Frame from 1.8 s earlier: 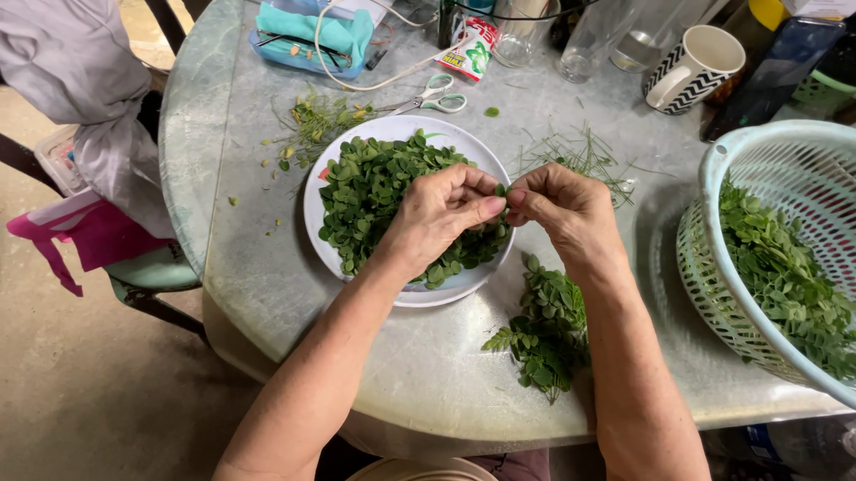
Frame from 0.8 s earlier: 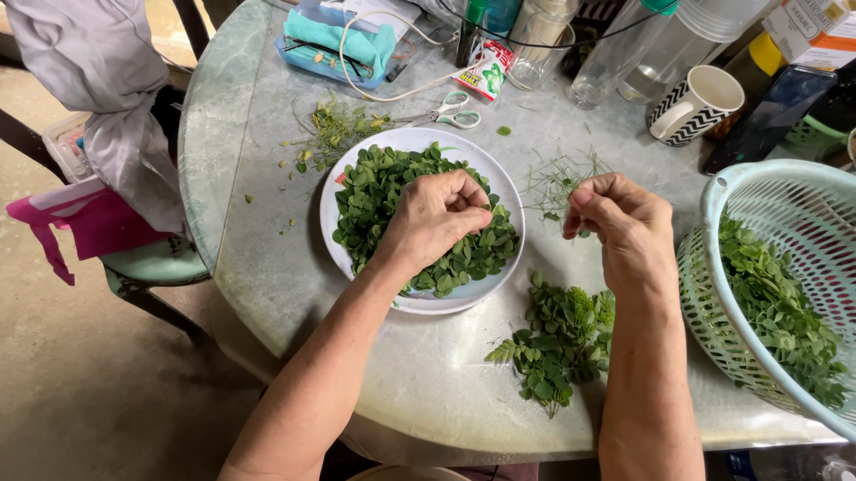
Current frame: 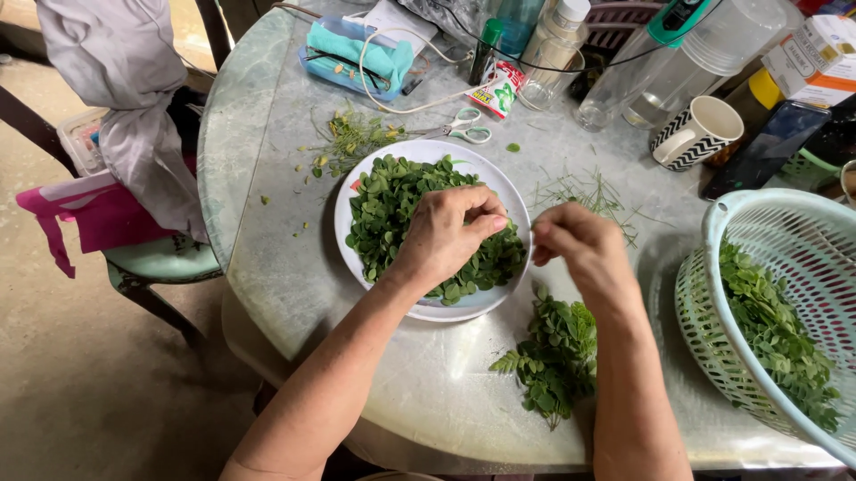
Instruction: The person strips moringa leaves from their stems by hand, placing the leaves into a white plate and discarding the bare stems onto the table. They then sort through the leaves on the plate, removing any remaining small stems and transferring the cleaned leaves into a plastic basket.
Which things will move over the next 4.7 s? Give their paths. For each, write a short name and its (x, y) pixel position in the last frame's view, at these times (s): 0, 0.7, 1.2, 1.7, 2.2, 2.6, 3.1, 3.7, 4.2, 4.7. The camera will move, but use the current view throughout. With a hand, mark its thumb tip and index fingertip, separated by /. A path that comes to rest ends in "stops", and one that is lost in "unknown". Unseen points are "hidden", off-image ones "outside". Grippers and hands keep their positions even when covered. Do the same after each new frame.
small moringa sprig: (498, 220) (517, 224) hidden hidden hidden hidden hidden hidden hidden hidden
leafy moringa sprig: hidden hidden hidden (560, 338) (558, 318) (546, 269) (508, 232) (510, 226) (503, 226) (485, 224)
left hand: (501, 220)/(496, 216) (514, 217)/(515, 214) (581, 347)/(577, 340) (571, 351)/(566, 350) (577, 297)/(580, 304) (563, 267)/(572, 274) (518, 242)/(521, 246) (510, 224)/(513, 225) (516, 224)/(515, 219) (511, 228)/(505, 226)
right hand: (549, 221)/(543, 226) (516, 235)/(508, 228) (641, 195)/(662, 181) (634, 195)/(649, 185) (616, 197)/(616, 193) (608, 198)/(602, 193) (528, 228)/(519, 221) (535, 219)/(531, 214) (530, 215)/(527, 219) (569, 202)/(564, 209)

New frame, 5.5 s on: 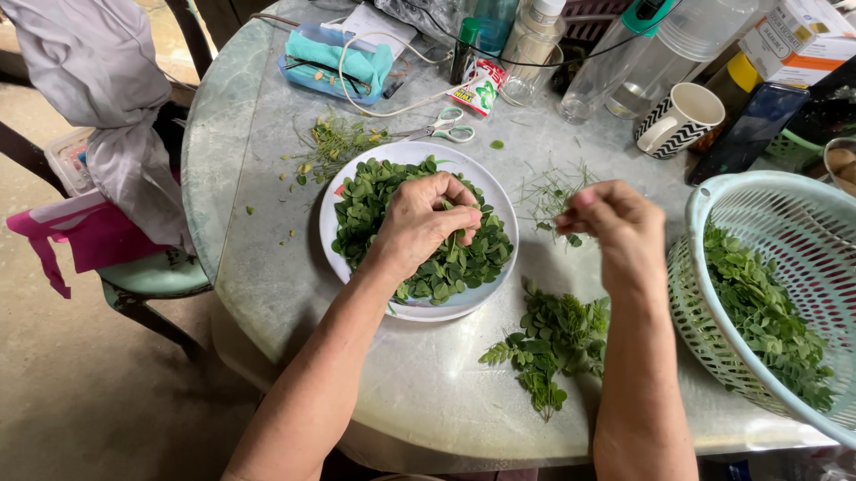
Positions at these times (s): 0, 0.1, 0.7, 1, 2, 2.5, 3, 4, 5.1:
leafy moringa sprig: (452, 218) (453, 216) (485, 229) (465, 227) hidden hidden hidden hidden hidden
short moringa stem with leaflets: hidden hidden hidden hidden hidden (477, 238) (488, 227) (510, 231) hidden
left hand: (475, 216)/(471, 212) (476, 214)/(469, 210) (493, 228)/(489, 223) (488, 228)/(483, 225) (435, 287)/(436, 285) (476, 243)/(473, 240) (477, 213)/(483, 212) (489, 220)/(488, 215) (465, 199)/(463, 201)
right hand: (591, 192)/(582, 196) (556, 204)/(549, 205) (530, 207)/(520, 212) (585, 187)/(572, 190) (592, 194)/(606, 182) (534, 214)/(532, 201) (511, 232)/(504, 225) (522, 227)/(521, 230) (521, 241)/(522, 241)

